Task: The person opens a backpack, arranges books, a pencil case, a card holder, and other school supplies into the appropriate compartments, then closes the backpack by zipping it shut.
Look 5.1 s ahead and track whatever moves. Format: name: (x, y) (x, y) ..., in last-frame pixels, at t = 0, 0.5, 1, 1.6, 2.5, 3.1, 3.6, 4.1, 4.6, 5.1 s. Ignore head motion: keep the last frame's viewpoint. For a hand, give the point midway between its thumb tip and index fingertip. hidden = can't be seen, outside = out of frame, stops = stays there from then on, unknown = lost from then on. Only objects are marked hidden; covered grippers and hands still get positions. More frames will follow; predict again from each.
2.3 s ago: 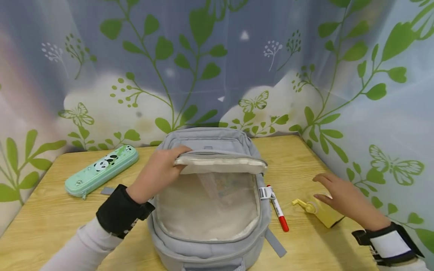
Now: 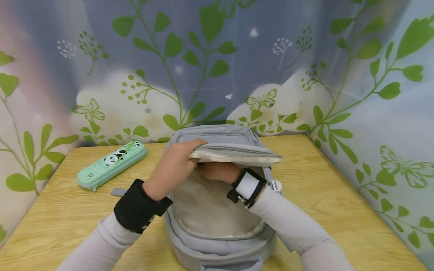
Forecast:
mint green panda pencil case: (113, 164) (113, 164) (113, 164) (116, 162) (127, 175) (213, 193) (227, 175) (238, 174) hidden hidden
right hand: (196, 161) (241, 175) (241, 161) (240, 162) (238, 156) (235, 149) (232, 150) (231, 156) (242, 184) (226, 192)

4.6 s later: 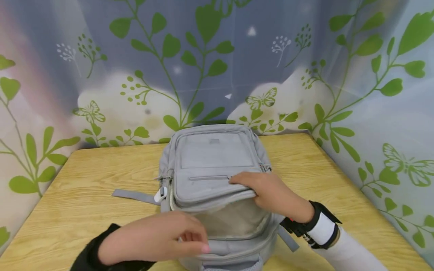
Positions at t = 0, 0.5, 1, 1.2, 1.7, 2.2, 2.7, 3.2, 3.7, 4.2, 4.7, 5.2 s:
left hand: (207, 240) (170, 173) (168, 183) (167, 193) (185, 237) (191, 242) (182, 235) (188, 226) stops
right hand: (241, 184) (225, 192) (205, 179) unknown

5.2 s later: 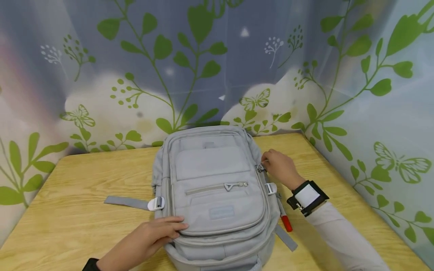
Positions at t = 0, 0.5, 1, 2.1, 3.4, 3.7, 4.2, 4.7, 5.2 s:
left hand: (183, 230) (190, 212) (211, 171) unknown
right hand: (260, 162) (254, 168) (258, 170) (271, 216) (244, 224) (244, 222) stops

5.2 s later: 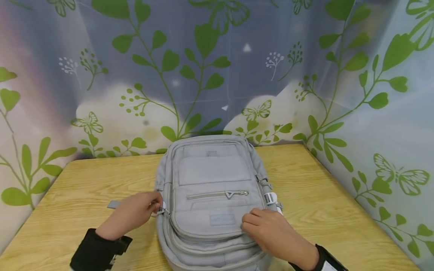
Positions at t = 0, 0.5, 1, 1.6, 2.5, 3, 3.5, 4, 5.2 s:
white marker with red cap: (278, 210) (278, 210) (278, 210) (278, 210) (262, 211) hidden hidden hidden hidden
left hand: (164, 203) (169, 190) (201, 196) (209, 169) (214, 165) (215, 165) (214, 172) (214, 199) (170, 200)
right hand: (244, 226) (244, 225) (242, 195) (274, 177) (268, 209) unknown

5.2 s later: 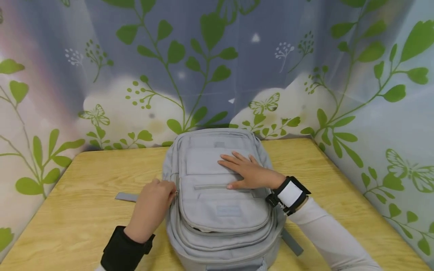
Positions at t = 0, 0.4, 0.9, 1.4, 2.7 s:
left hand: (177, 194) (191, 228) (216, 239) (219, 242) unknown

